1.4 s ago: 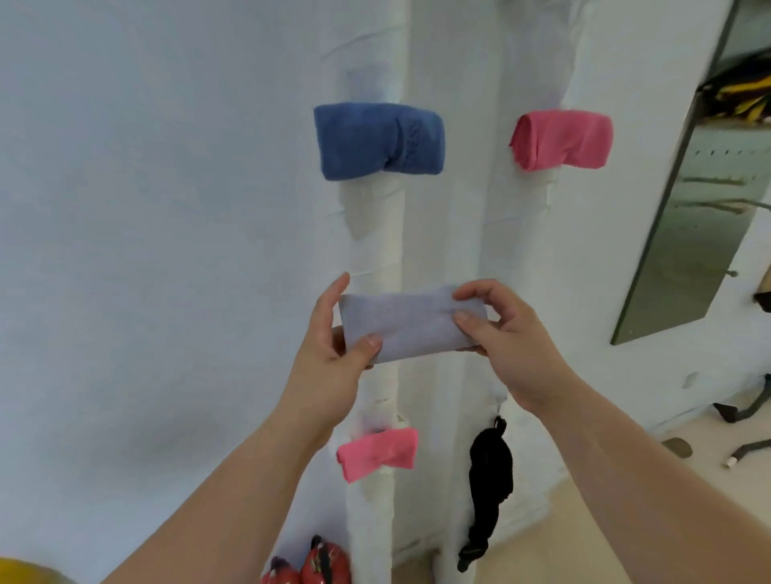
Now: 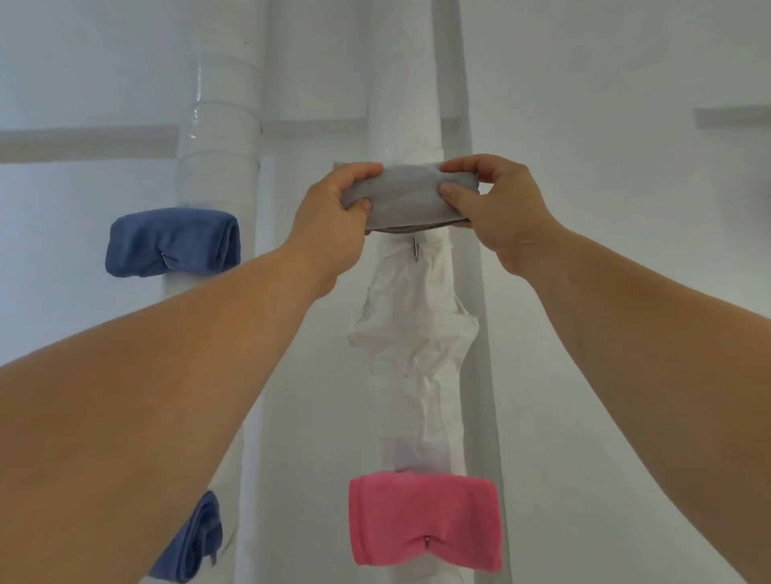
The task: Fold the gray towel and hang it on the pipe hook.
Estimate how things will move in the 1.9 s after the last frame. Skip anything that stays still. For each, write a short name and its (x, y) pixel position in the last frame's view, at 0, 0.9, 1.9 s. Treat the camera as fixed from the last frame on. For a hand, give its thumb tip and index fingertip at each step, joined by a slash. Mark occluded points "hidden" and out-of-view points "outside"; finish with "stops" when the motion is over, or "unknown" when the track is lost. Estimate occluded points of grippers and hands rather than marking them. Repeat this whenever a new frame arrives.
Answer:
folded gray towel: (407, 196) (417, 232) (418, 235)
left hand: (362, 201)/(380, 167) (377, 242)/(388, 206) (386, 265)/(384, 215)
right hand: (444, 184)/(444, 171) (452, 237)/(453, 217) (425, 287)/(460, 209)

